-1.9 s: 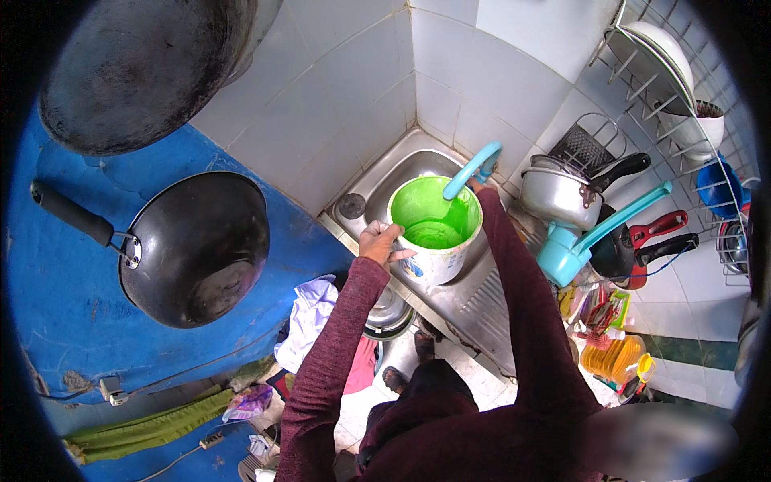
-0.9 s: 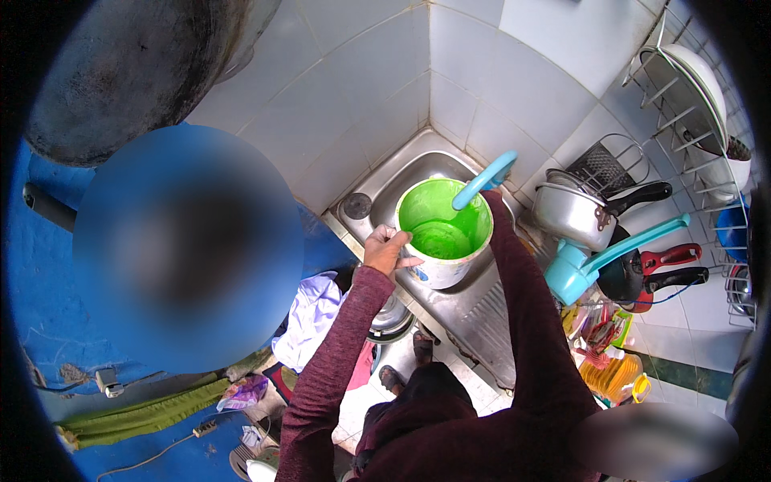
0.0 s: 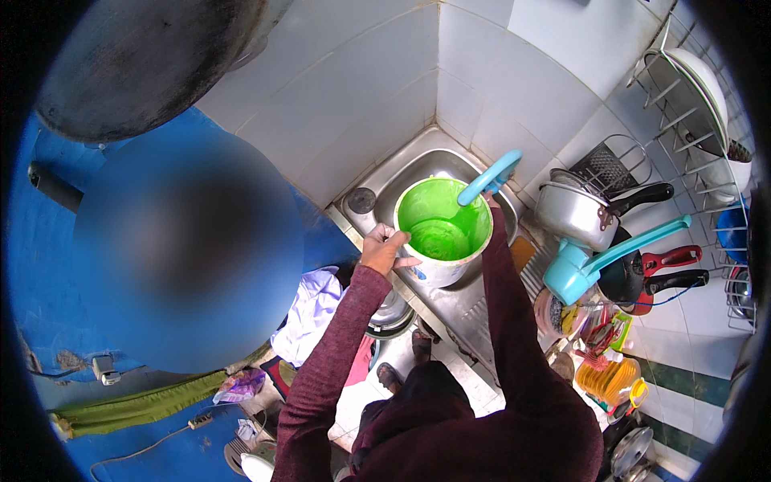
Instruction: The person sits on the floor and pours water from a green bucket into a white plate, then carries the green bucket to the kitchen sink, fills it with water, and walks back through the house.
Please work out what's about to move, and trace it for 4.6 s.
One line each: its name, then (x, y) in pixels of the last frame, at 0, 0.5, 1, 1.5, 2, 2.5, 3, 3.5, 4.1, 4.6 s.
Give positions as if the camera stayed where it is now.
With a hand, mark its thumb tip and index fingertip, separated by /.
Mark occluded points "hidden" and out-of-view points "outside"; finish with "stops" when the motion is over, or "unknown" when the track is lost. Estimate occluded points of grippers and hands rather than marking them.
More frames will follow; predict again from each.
green and white plastic bucket: (442, 229) (435, 245) (376, 351) (297, 441) (275, 463) (243, 451) (198, 418) (181, 395) (172, 370) (173, 360)
left hand: (406, 235)/(401, 237) (400, 244)/(396, 246) (348, 362)/(345, 361) (291, 452)/(288, 452) (284, 479)/(284, 481) (254, 471)/(255, 475) (206, 436)/(206, 439) (187, 412)/(186, 415) (177, 387)/(175, 389) (176, 378)/(175, 380)
right hand: (489, 193)/(475, 195) (503, 238)/(497, 234) (462, 323)/(448, 313) (328, 429)/(328, 417) (318, 440)/(321, 427) (290, 418)/(294, 410) (227, 393)/(233, 387) (237, 392)/(242, 387) (172, 372)/(179, 366) (168, 370)/(176, 368)

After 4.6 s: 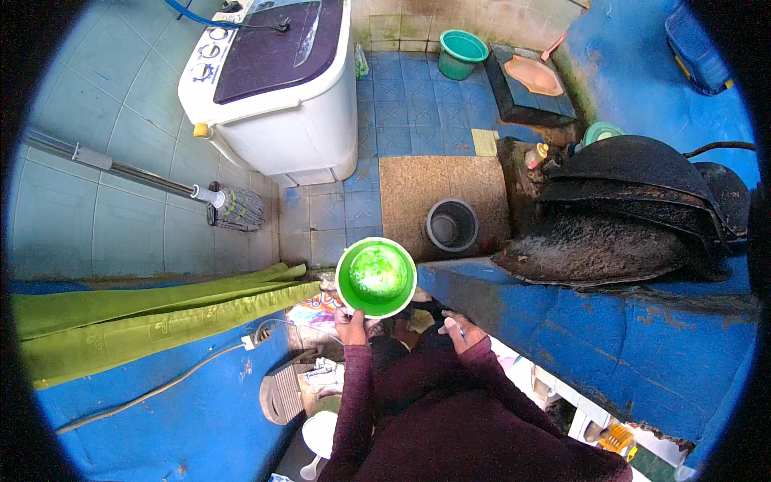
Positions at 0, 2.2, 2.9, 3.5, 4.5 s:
green and white plastic bucket: (376, 277) (435, 413) (422, 416) (446, 418) (586, 413)
left hand: (361, 308)/(354, 308) (419, 431)/(415, 433) (402, 435)/(399, 436) (421, 435)/(417, 436) (568, 423)/(565, 423)
right hand: (452, 322)/(447, 317) (513, 410)/(528, 392) (586, 362)/(630, 353) (523, 423)/(532, 409) (591, 414)/(589, 408)

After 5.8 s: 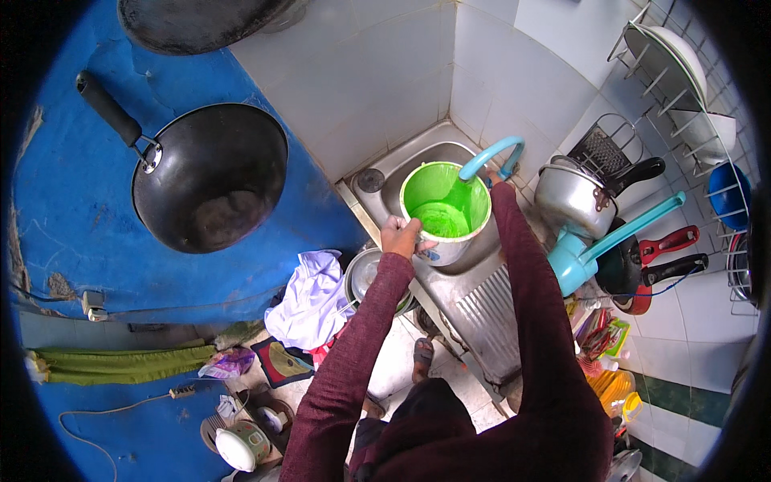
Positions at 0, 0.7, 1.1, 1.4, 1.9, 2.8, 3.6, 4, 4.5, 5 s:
green and white plastic bucket: (445, 211) (448, 203) (450, 198) (448, 196) (447, 198) (447, 195) (449, 200) stops
left hand: (419, 222)/(413, 224) (423, 213)/(417, 215) (423, 210)/(417, 212) (421, 208)/(415, 211) (421, 213)/(412, 216) (419, 208)/(417, 212) (422, 213)/(417, 217) (424, 212)/(419, 216) stops
right hand: (489, 169)/(495, 179) (487, 180)/(492, 189) (490, 184)/(494, 191) (489, 186)/(493, 192) (481, 187)/(487, 187) unknown

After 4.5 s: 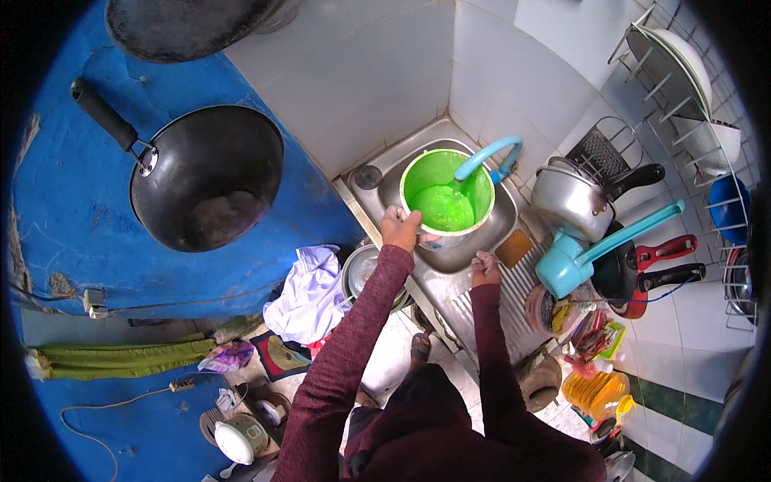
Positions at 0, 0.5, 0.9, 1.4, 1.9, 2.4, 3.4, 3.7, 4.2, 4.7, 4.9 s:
right hand: (474, 261)/(479, 251) (456, 294)/(461, 286) (457, 296)/(460, 288) (457, 298)/(461, 290) (459, 299)/(461, 292) (460, 298)/(462, 291) (459, 298)/(460, 292) (459, 298)/(461, 291) (460, 297)/(462, 290) (463, 293)/(466, 286) (463, 291)/(465, 282)

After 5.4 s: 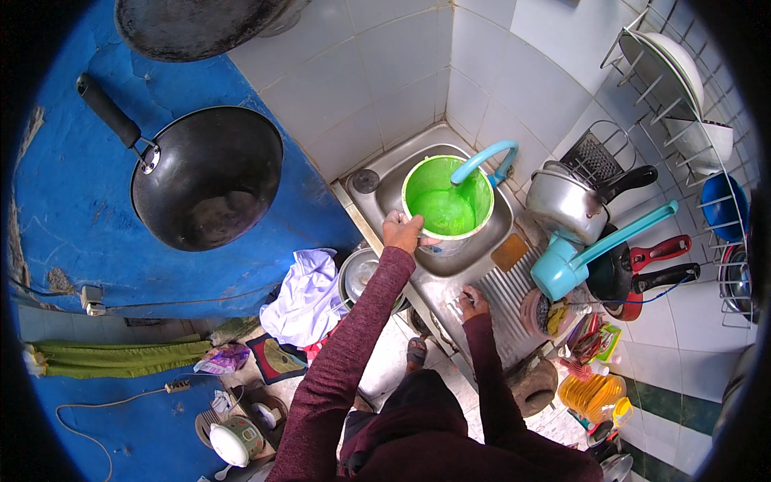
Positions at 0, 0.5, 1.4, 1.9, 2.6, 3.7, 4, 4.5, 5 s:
right hand: (461, 296)/(463, 288) (461, 294)/(464, 286) (465, 291)/(468, 281) (493, 208)/(488, 206) (481, 176)/(482, 174) unknown

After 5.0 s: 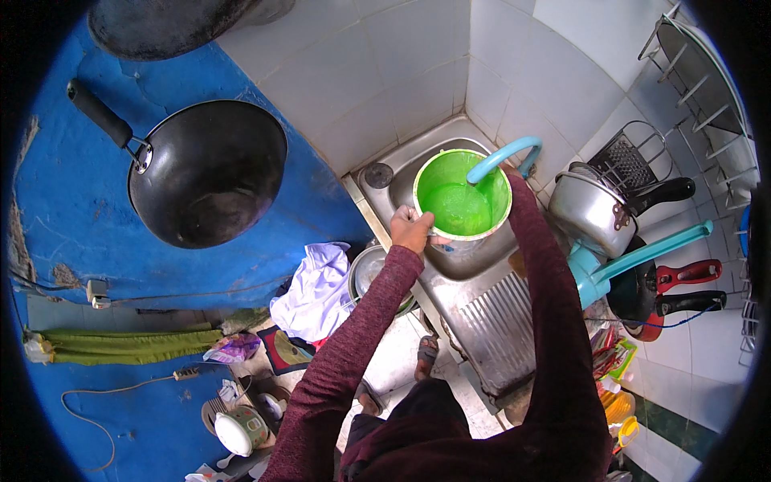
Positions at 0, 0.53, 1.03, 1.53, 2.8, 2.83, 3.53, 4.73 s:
green and white plastic bucket: (461, 200) (462, 200) (460, 199) (461, 201) (441, 213) (440, 213) (395, 273) (211, 401)
left hand: (432, 213)/(425, 214) (433, 212)/(427, 211) (433, 211)/(425, 213) (431, 212)/(425, 212) (414, 221)/(405, 222) (413, 222)/(404, 223) (359, 292)/(354, 291) (208, 415)/(207, 412)

